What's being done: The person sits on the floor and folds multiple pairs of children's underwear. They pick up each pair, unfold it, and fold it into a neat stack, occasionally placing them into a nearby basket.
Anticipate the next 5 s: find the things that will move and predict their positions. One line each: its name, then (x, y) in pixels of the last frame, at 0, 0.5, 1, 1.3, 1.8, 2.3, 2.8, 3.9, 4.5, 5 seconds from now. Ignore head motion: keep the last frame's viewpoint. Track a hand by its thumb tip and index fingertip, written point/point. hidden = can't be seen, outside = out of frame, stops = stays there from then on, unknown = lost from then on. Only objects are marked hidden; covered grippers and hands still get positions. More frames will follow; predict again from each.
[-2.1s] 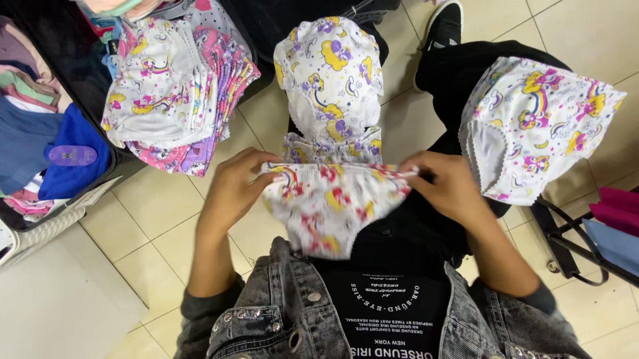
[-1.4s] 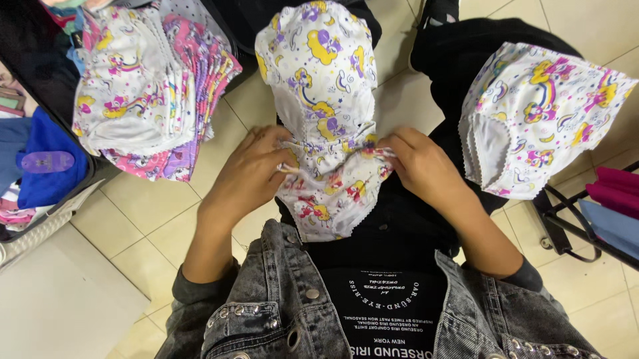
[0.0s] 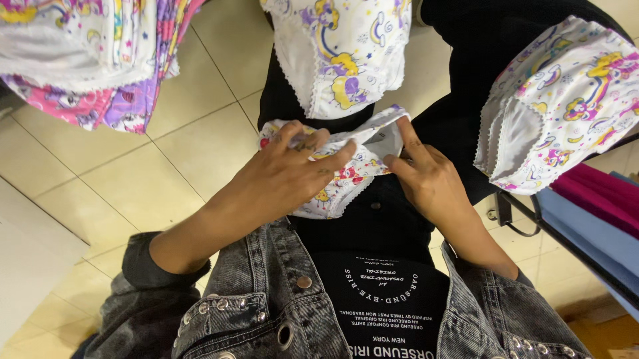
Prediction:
white underwear with red unicorn print: (332, 191) (325, 184) (330, 151) (323, 148) (322, 140) (342, 159) (346, 111) (323, 59) (336, 46) (349, 94)
white underwear with purple unicorn print: (359, 138) (339, 128) (332, 85) (323, 84) (322, 78) (342, 103) (547, 87) (338, 111) (338, 103) (341, 130)
left hand: (319, 179)/(323, 177) (259, 162)/(282, 156) (269, 107)/(261, 100) (243, 110)/(242, 99) (245, 94)/(247, 87) (258, 122)/(253, 113) (263, 97)/(260, 93) (266, 92)/(278, 96) (269, 93)/(264, 77) (285, 142)/(270, 128)
right hand: (398, 162)/(393, 169) (417, 145)/(412, 140) (399, 111)/(421, 87) (399, 108)/(415, 98) (399, 91)/(404, 89) (436, 143)/(439, 129) outside (422, 48)/(448, 26) (415, 24)/(429, 13) (441, 88)/(462, 74)

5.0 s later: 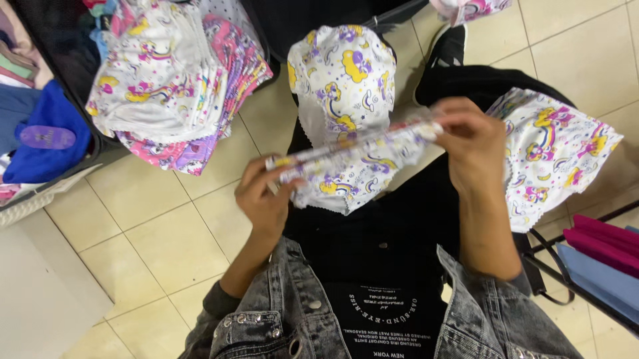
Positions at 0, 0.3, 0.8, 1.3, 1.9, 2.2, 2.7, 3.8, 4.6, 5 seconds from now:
white underwear with red unicorn print: (349, 144) (381, 198) hidden hidden hidden hidden hidden hidden hidden hidden
white underwear with purple unicorn print: (349, 179) (385, 237) (324, 192) (322, 188) (319, 207) (317, 217) stops
white underwear with magenta unicorn print: (152, 75) (152, 75) (152, 75) (123, 69) (346, 184) (338, 183) (341, 189) outside outside outside
left hand: (302, 179)/(291, 169) (283, 268)/(273, 244) (254, 161)/(253, 149) (190, 98)/(189, 95) (313, 247)/(320, 214) (299, 143)/(305, 128) (310, 150)/(297, 156) (581, 155)/(627, 131) (511, 156)/(598, 126) (591, 217)/outside
right hand: (420, 137)/(433, 127) (512, 225)/(560, 226) (396, 173)/(401, 147) (370, 179)/(364, 168) (447, 129)/(405, 114) (391, 136)/(388, 128) (397, 153)/(388, 148) outside outside (616, 206)/outside

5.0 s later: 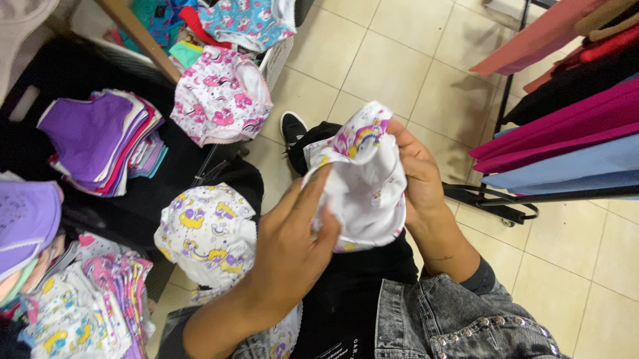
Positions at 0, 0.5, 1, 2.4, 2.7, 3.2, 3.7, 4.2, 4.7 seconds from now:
white underwear with purple unicorn print: (280, 334) (280, 334) (280, 334) (280, 334) (280, 334) (280, 334) (242, 263) stops
white underwear with magenta unicorn print: (361, 179) (343, 202) (344, 204) (328, 205) (291, 161) (270, 315) (262, 305) stops
left hand: (325, 211)/(332, 168) (351, 201)/(328, 156) (350, 204)/(331, 157) (305, 213)/(304, 174) (188, 232)/(194, 216) outside (202, 295)/(201, 295) (198, 333)/(184, 333) (200, 332)/(192, 329)
right hand: (386, 170)/(379, 129) (367, 201)/(346, 142) (362, 205)/(349, 146) (346, 185)/(351, 146) (355, 170)/(377, 129) (350, 260)/(334, 234) (284, 260)/(285, 239) (292, 249)/(298, 240) (314, 223)/(304, 234)

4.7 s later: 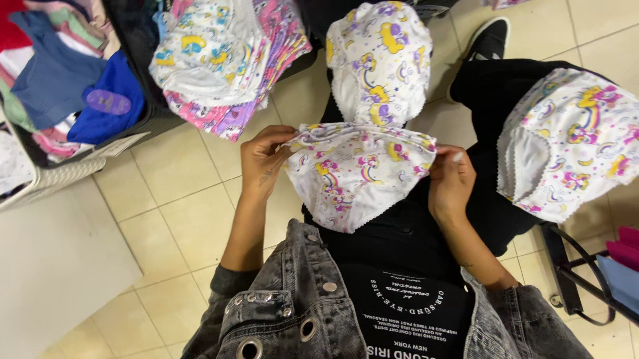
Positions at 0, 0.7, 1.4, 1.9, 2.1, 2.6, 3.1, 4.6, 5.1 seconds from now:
white underwear with red unicorn print: hidden hidden hidden hidden (408, 97) (370, 103) (381, 99) hidden hidden
white underwear with purple unicorn print: (361, 129) (355, 152) (358, 161) (341, 169) (335, 172) (321, 178) stops
white underwear with magenta unicorn print: (357, 177) (348, 192) (113, 181) (372, 159) (370, 146) (357, 140) (359, 141) outside outside
left hand: (299, 148)/(295, 140) (288, 185)/(285, 174) (72, 192)/(47, 185) (269, 178)/(243, 176) (295, 130)/(287, 119) (286, 128)/(286, 134) (296, 121)/(299, 123) outside outside
right hand: (462, 153)/(438, 153) (406, 154)/(410, 151) (416, 147)/(431, 137) (431, 186)/(483, 109) (432, 152)/(464, 130) (429, 129)/(436, 138) (431, 112)/(425, 114) outside unknown

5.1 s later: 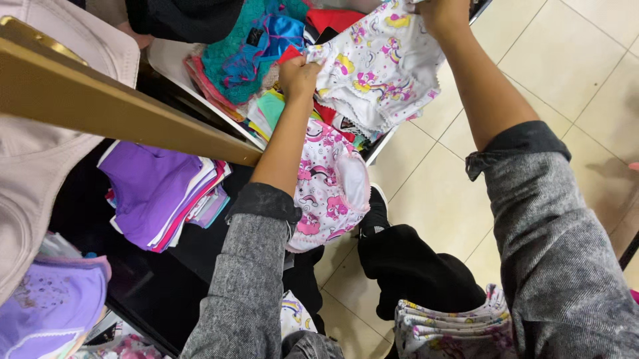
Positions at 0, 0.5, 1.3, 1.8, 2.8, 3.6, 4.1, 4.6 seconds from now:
white underwear with magenta unicorn print: (379, 70) (431, 54) (455, 58) (404, 87) (301, 196) (315, 216) (374, 292) (371, 297)
blue unicorn print underwear: hidden outside outside (386, 74) stops
stack of pink pony print underwear: (327, 189) (327, 189) (327, 189) (327, 189) hidden (283, 172) (370, 239) (371, 240)
left hand: (329, 53)/(329, 48) (320, 38)/(305, 17) (323, 74)/(317, 54) (312, 165)/(301, 154) (255, 199)/(258, 188) (261, 247)/(264, 236) (275, 303)/(281, 294) (286, 303)/(305, 306)

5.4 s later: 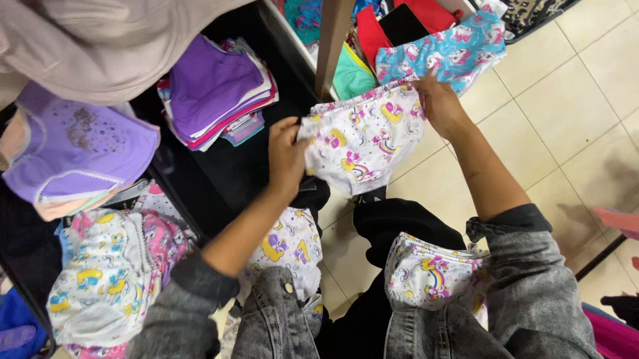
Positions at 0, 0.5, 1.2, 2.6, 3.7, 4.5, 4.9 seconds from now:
white underwear with magenta unicorn print: (361, 142) (334, 269) (272, 251) (272, 251) (247, 226) (356, 299) (417, 347)
stack of pink pony print underwear: (359, 98) (363, 133) (353, 139) (367, 278) (292, 258) (385, 311) (420, 333)
left hand: (317, 141)/(314, 126) (300, 276)/(307, 248) (324, 155)/(294, 126) (288, 315)/(282, 303) (243, 257)/(234, 252) (293, 346)/(290, 341) outside/(311, 338)
right hand: (409, 81)/(399, 88) (386, 115)/(396, 79) (399, 132)/(399, 130) (441, 298)/(431, 263) (306, 213)/(307, 198) (452, 294)/(445, 265) (504, 328)/(516, 325)

